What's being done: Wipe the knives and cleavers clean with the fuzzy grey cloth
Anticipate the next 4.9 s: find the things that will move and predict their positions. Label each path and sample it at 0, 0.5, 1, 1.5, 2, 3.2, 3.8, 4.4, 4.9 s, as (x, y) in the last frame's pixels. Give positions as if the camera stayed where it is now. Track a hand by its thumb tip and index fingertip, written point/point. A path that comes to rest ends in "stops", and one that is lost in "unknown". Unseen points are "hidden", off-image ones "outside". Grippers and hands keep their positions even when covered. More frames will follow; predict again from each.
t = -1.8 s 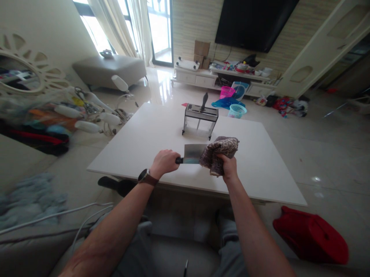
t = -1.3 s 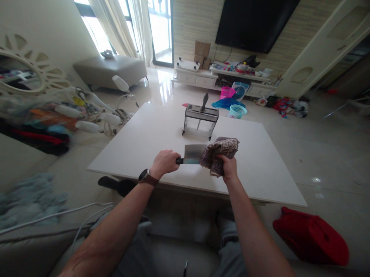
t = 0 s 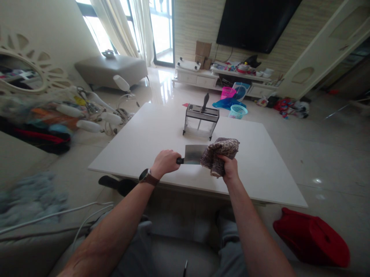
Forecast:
steel cleaver with black handle: (195, 155) (195, 154) (195, 155) (195, 155) (199, 152) (202, 157) (219, 138) (214, 134) (209, 134)
fuzzy grey cloth: (220, 155) (221, 153) (220, 154) (220, 154) (231, 151) (225, 151) (214, 153) (208, 148) (212, 149)
left hand: (176, 162)/(177, 164) (177, 162)/(178, 163) (176, 162)/(177, 164) (176, 162)/(177, 164) (179, 161)/(180, 163) (192, 175)/(191, 176) (210, 179)/(205, 174) (206, 170)/(204, 168) (207, 167)/(203, 167)
right hand: (217, 155)/(220, 151) (217, 154)/(221, 150) (217, 155)/(220, 152) (217, 155)/(220, 151) (227, 150)/(227, 149) (222, 150)/(223, 150) (217, 152)/(216, 150) (208, 148)/(209, 147) (211, 150)/(212, 147)

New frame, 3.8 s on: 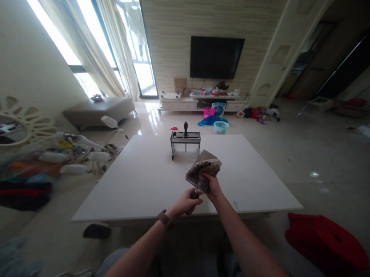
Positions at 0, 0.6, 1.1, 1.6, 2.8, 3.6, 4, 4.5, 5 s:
steel cleaver with black handle: (204, 158) (201, 154) (196, 156) (197, 154) (201, 155) stops
left hand: (204, 200)/(199, 196) (200, 191)/(198, 189) (200, 188)/(195, 189) (198, 188)/(198, 183) (199, 187)/(197, 173) (199, 188)/(195, 173) (198, 188)/(197, 181) (199, 188)/(197, 180) (198, 186)/(197, 173)
right hand: (205, 171)/(205, 169) (197, 169)/(199, 167) (200, 170)/(201, 167) (194, 171)/(196, 167) stops

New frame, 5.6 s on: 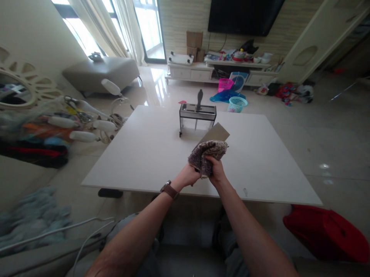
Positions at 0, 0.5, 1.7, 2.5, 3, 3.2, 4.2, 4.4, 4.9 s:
steel cleaver with black handle: (212, 137) (212, 137) (212, 138) (214, 138) (208, 156) (219, 134) stops
fuzzy grey cloth: (207, 155) (207, 155) (207, 155) (208, 155) (231, 147) (213, 151) stops
left hand: (206, 171)/(205, 157) (205, 173)/(205, 161) (204, 174)/(205, 169) (205, 174)/(204, 173) (205, 179)/(201, 178) (206, 179)/(204, 175) (202, 174)/(199, 175) (202, 173)/(202, 173) (202, 173)/(203, 174)
right hand: (204, 156)/(207, 151) (204, 156)/(206, 152) (205, 156)/(206, 152) (205, 156)/(208, 152) (226, 148)/(226, 146) (211, 152)/(213, 149) (211, 152)/(214, 150) (206, 154)/(210, 149) (208, 153)/(212, 150)

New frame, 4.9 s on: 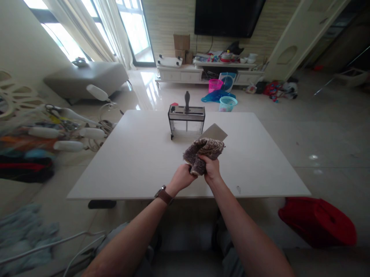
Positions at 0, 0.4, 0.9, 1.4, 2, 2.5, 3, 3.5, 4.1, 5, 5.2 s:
steel cleaver with black handle: (212, 135) (203, 145) (189, 152) (188, 156) (187, 155) (190, 150) (200, 150) (200, 150) (211, 138) (214, 138) (217, 137)
fuzzy grey cloth: (203, 153) (209, 150) (212, 149) (210, 154) (211, 151) (221, 146) (211, 152) (210, 151) (202, 155) (202, 154) (207, 152)
left hand: (195, 174)/(195, 175) (187, 173)/(184, 176) (174, 167)/(175, 169) (167, 165)/(167, 167) (167, 165)/(168, 167) (170, 163)/(171, 165) (185, 168)/(185, 169) (184, 168)/(184, 170) (190, 171)/(188, 172) (189, 171)/(189, 173) (192, 171)/(192, 171)
right hand: (198, 155)/(203, 151) (204, 151)/(208, 149) (206, 150)/(211, 149) (208, 158)/(210, 151) (207, 154)/(211, 149) (216, 147)/(219, 145) (205, 152)/(208, 151) (204, 152)/(208, 151) (196, 156)/(201, 153) (195, 156)/(201, 154) (200, 154)/(205, 152)

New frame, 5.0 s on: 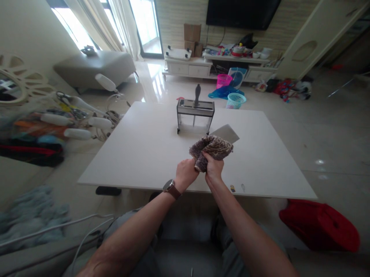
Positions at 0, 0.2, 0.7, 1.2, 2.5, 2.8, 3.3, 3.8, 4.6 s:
steel cleaver with black handle: (223, 135) (225, 134) (221, 132) (224, 132) (222, 135) (222, 134) (222, 135) (222, 135) (207, 149)
fuzzy grey cloth: (210, 150) (214, 148) (210, 148) (213, 148) (211, 150) (211, 150) (211, 150) (211, 150) (226, 146)
right hand: (203, 151)/(208, 149) (208, 149)/(213, 148) (204, 150)/(209, 147) (207, 149)/(212, 148) (206, 150)/(209, 149) (206, 150)/(209, 149) (206, 151)/(209, 149) (206, 150)/(208, 149) (219, 145)/(222, 144)

